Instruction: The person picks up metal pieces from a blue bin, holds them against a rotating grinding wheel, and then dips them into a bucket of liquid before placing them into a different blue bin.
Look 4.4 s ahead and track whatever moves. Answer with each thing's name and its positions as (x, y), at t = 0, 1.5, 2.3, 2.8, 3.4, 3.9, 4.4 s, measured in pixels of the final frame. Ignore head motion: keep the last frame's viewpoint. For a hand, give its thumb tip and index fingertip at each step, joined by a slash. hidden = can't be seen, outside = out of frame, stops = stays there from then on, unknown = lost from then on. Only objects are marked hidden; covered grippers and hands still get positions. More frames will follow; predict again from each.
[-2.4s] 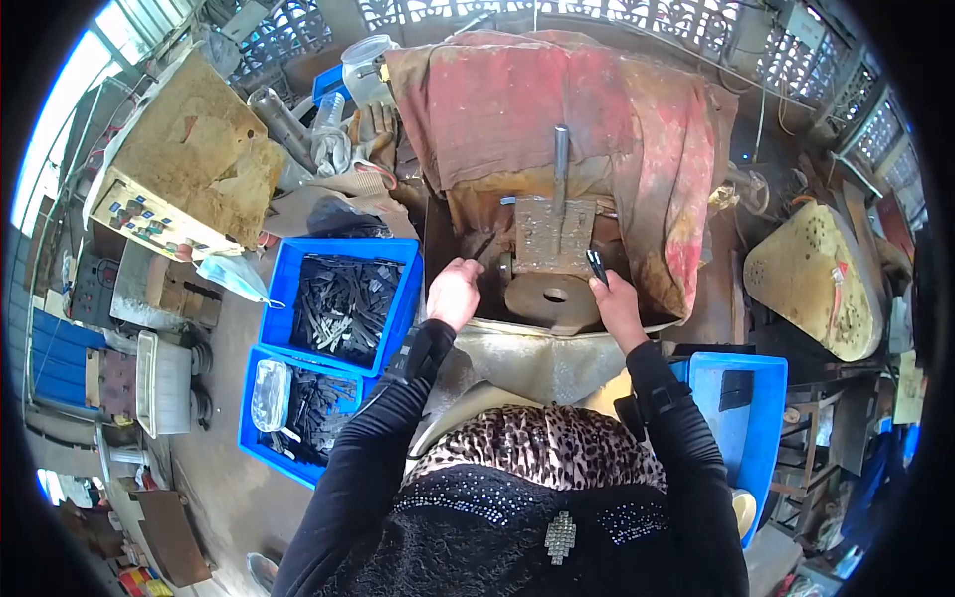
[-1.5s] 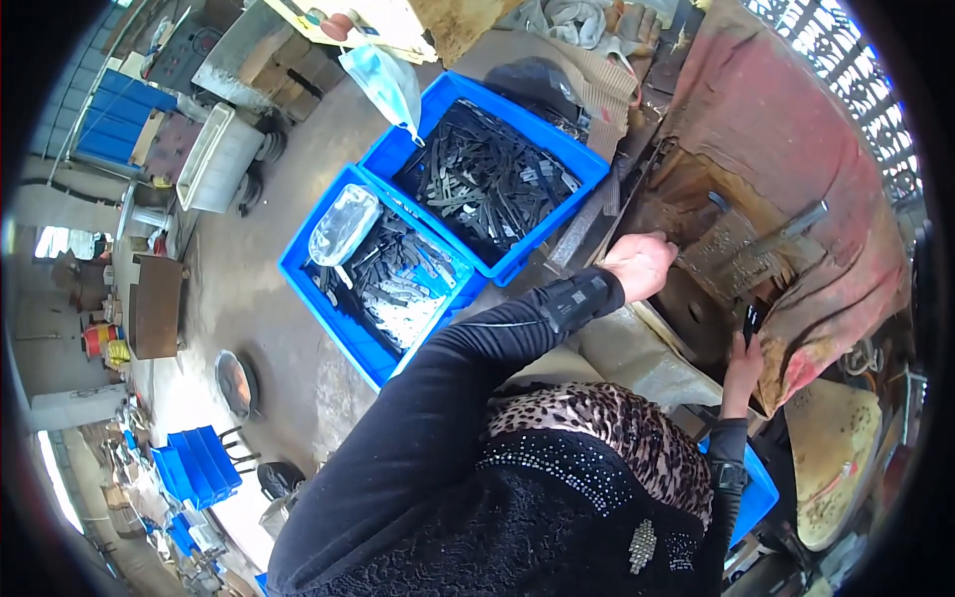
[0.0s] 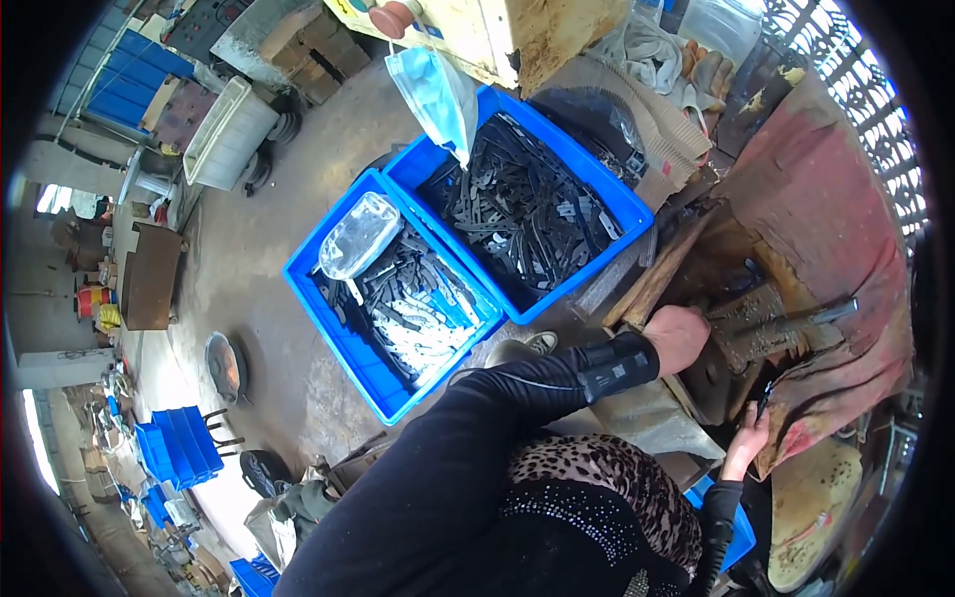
hinged metal clamp with lever: (758, 324) (768, 328) (765, 330) (761, 390) (728, 401) (706, 434) (732, 401)
bunch of dark metal strips: (762, 401) (849, 286) (847, 275) (748, 447) (680, 475) (770, 435) (703, 470)
dark flat metal strip: hidden hidden (682, 297) (739, 267) (699, 311) (715, 299) (732, 285)
dark flat metal strip: (752, 267) (752, 267) (754, 269) (746, 315) (733, 363) (757, 386) hidden
left hand: (685, 340)/(689, 332) (669, 327)/(680, 328) (668, 324)/(676, 325) (713, 301)/(737, 299) (695, 297)/(682, 303) (743, 399)/(735, 395) (719, 309)/(747, 291)
right hand: (754, 403)/(749, 408) (839, 282)/(843, 282) (839, 274)/(840, 277) (744, 434)/(753, 429) (667, 472)/(673, 463) (774, 432)/(772, 420) (682, 473)/(694, 452)

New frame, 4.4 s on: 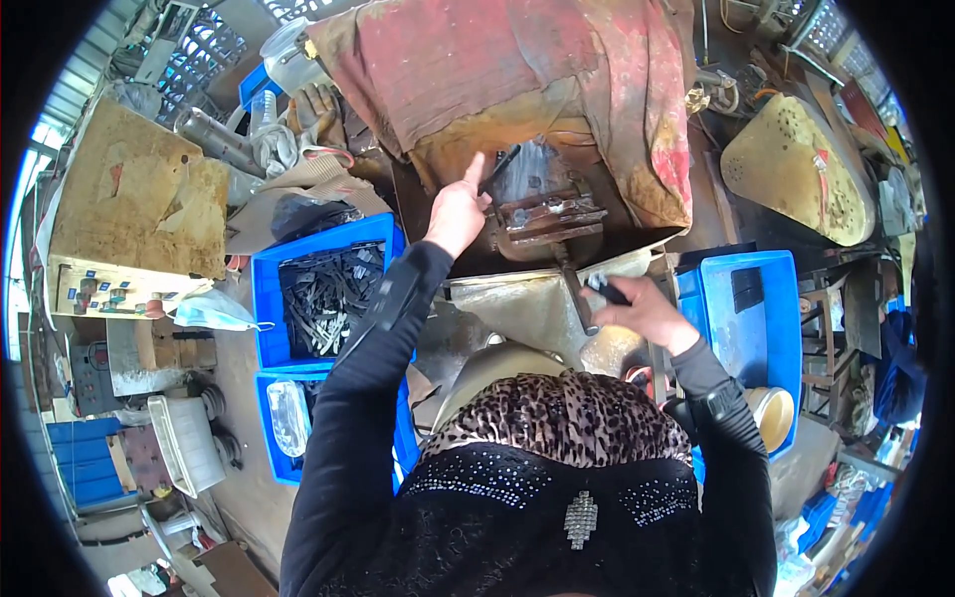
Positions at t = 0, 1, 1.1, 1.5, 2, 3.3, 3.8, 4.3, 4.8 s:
hinged metal clamp with lever: (557, 231) (557, 233) (555, 231) (526, 183) (535, 163) stops
bunch of dark metal strips: (610, 293) (587, 339) (587, 337) (569, 120) (550, 39) (616, 194) (609, 193) (570, 201) (561, 199)
dark flat metal strip: (500, 167) (537, 206) (534, 202) (496, 156) (479, 147) stops
dark flat metal strip: hidden hidden hidden hidden hidden hidden (321, 249) (477, 187) (483, 213)
left hand: (484, 200)/(485, 164) (495, 221)/(511, 211) (486, 219)/(500, 207) (460, 253)/(469, 232) (447, 260)/(457, 237) (349, 286)/(344, 286) (326, 267)/(320, 261) (461, 221)/(477, 210) (462, 240)/(477, 232)
right hand: (591, 317)/(586, 292) (584, 348)/(578, 325) (587, 340)/(578, 317) (556, 137)/(559, 119) (534, 56)/(538, 50) (612, 210)/(608, 204) (602, 212)/(601, 207) (566, 224)/(571, 230) (564, 217)/(568, 220)

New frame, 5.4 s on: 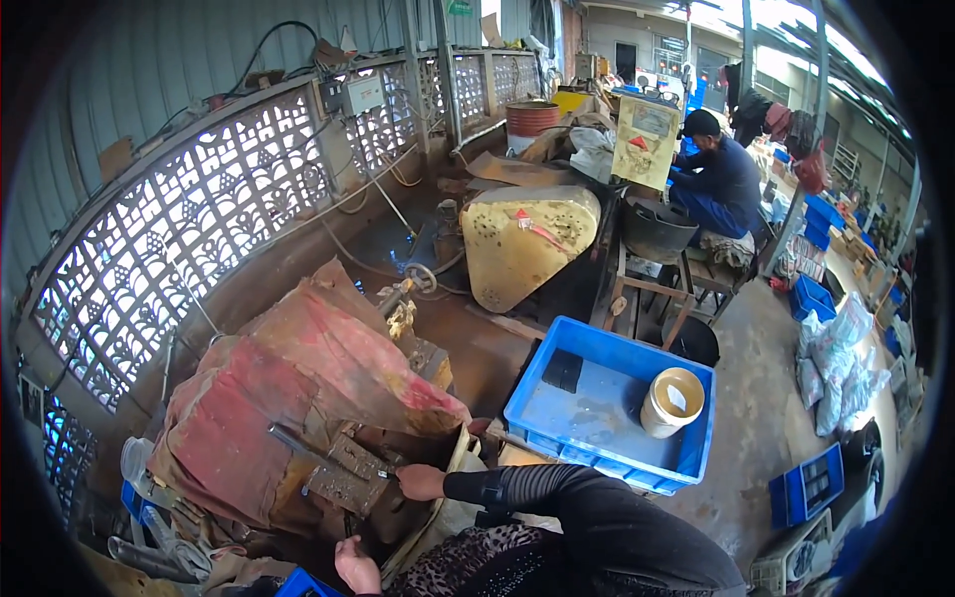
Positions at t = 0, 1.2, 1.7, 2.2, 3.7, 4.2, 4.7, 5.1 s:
bunch of dark metal strips: (388, 475) (397, 473) (397, 471) (396, 471) (394, 461) (283, 403) (273, 413) (271, 417)
left hand: (355, 549)/(358, 540) (361, 551)/(361, 539) (360, 551)/(361, 539) (360, 550)/(361, 539) (363, 547)/(364, 536) (367, 547)/(366, 533) (372, 546)/(372, 533) (377, 549)/(376, 535)
right hand: (402, 484)/(403, 481) (408, 482)/(414, 477) (407, 482)/(414, 477) (407, 482)/(414, 476) (400, 470)/(408, 463) (283, 422)/(282, 403) (275, 427)/(280, 417) (273, 427)/(279, 420)

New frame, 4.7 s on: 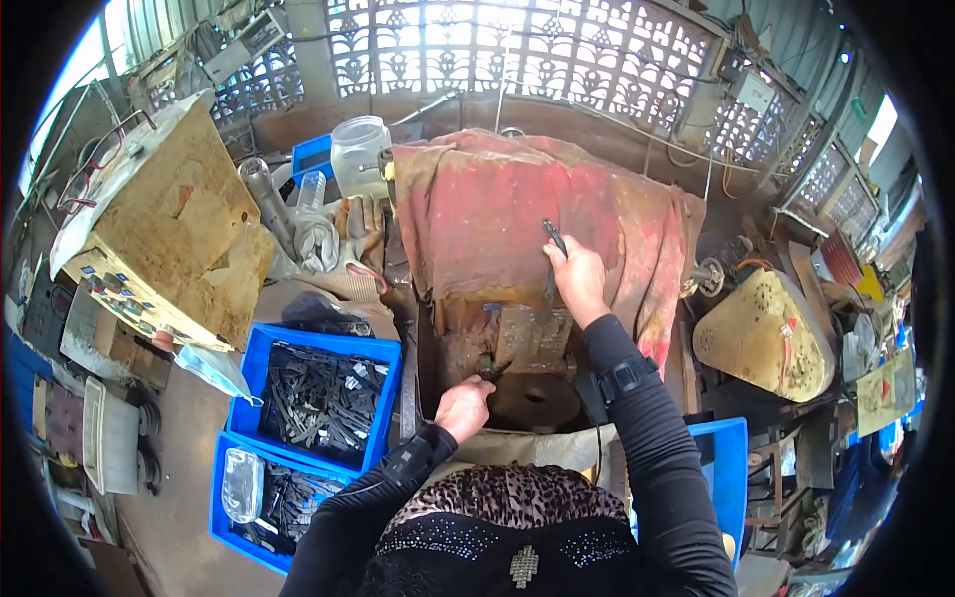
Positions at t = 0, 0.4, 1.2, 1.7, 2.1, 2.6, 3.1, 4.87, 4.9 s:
hinged metal clamp with lever: (536, 334) (533, 333) (536, 332) (535, 333) (535, 334) (538, 341) (546, 389) (548, 404) (548, 404)
bunch of dark metal strips: (555, 237) (553, 239) (551, 239) (552, 238) (556, 230) (569, 249) (572, 460) (584, 449) (581, 456)
dark flat metal strip: (497, 372) (495, 382) (494, 381) (491, 380) (494, 372) (492, 347) (496, 334) (517, 354) (518, 356)
left hand: (478, 398)/(492, 391) (479, 405)/(492, 395) (480, 403)/(491, 395) (477, 404)/(489, 394) (476, 400)/(488, 391) (469, 379)/(488, 369) (481, 363)/(487, 359) (491, 360)/(511, 355) (492, 362)/(513, 357)
right hand: (546, 248)/(556, 246) (547, 247)/(555, 247) (545, 249)/(552, 249) (545, 246)/(554, 250) (547, 242)/(555, 242) (557, 261)/(562, 262) (556, 465)/(562, 449) (566, 463)/(567, 440) (561, 470)/(562, 445)

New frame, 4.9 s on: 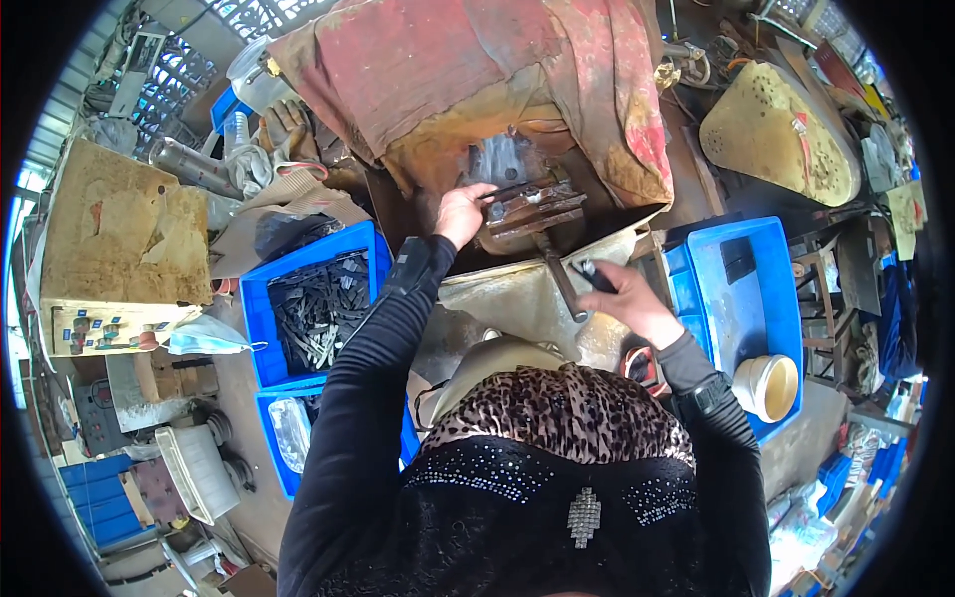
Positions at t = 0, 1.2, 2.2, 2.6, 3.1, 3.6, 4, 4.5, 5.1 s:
hinged metal clamp with lever: (539, 225) (505, 171) (503, 153) stops
bunch of dark metal strips: (597, 278) (495, 85) (522, 59) (581, 159) (580, 168) (578, 170) (556, 200) (559, 185) (548, 190)
dark flat metal strip: (507, 191) (466, 150) (448, 144) stops
dark flat metal strip: hidden hidden hidden hidden hidden hidden (364, 195) (459, 177) (465, 209)
left hand: (475, 204)/(495, 191) (449, 239)/(452, 221) (467, 243)/(468, 233) (430, 253)/(436, 233) (355, 310)/(361, 303) (335, 301)/(335, 297) (367, 221)/(376, 207) (449, 222)/(457, 186) (454, 237)/(468, 225)
right hand: (578, 300)/(572, 270) (487, 106)/(497, 101) (518, 73)/(515, 76) (575, 169)/(571, 168) (580, 189)/(577, 187) (576, 192)/(573, 195) (558, 218)/(565, 218) (555, 204)/(558, 205) (545, 206)/(553, 214)

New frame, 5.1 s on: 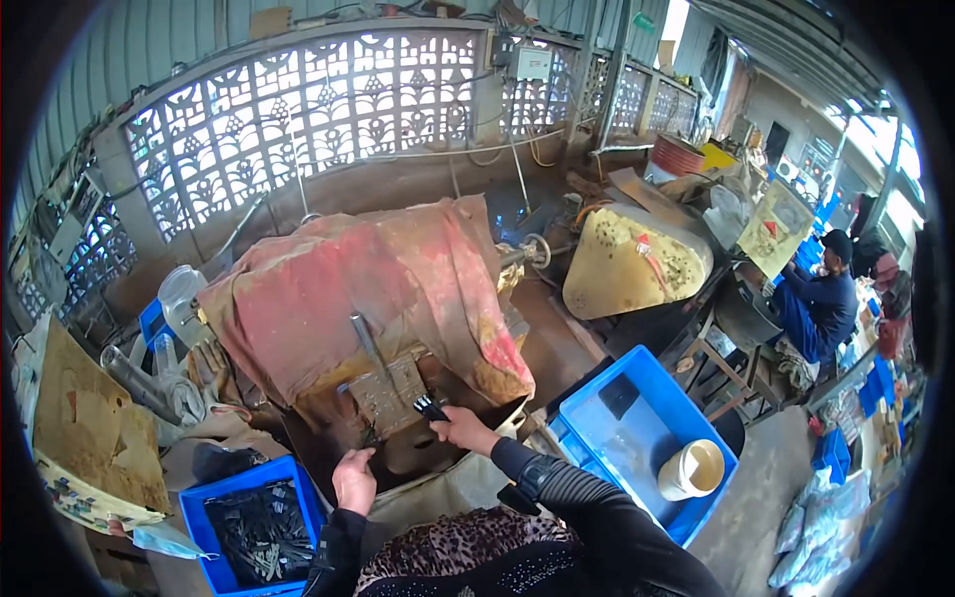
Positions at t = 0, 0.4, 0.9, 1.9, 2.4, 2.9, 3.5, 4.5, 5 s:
bunch of dark metal strips: (431, 410) (430, 411) (430, 409) (433, 409) (427, 358) (366, 298) stops
right hand: (431, 425)/(440, 429) (430, 425)/(439, 429) (429, 422)/(437, 426) (432, 423)/(441, 425) (425, 378)/(436, 381) (359, 313)/(366, 303) stops

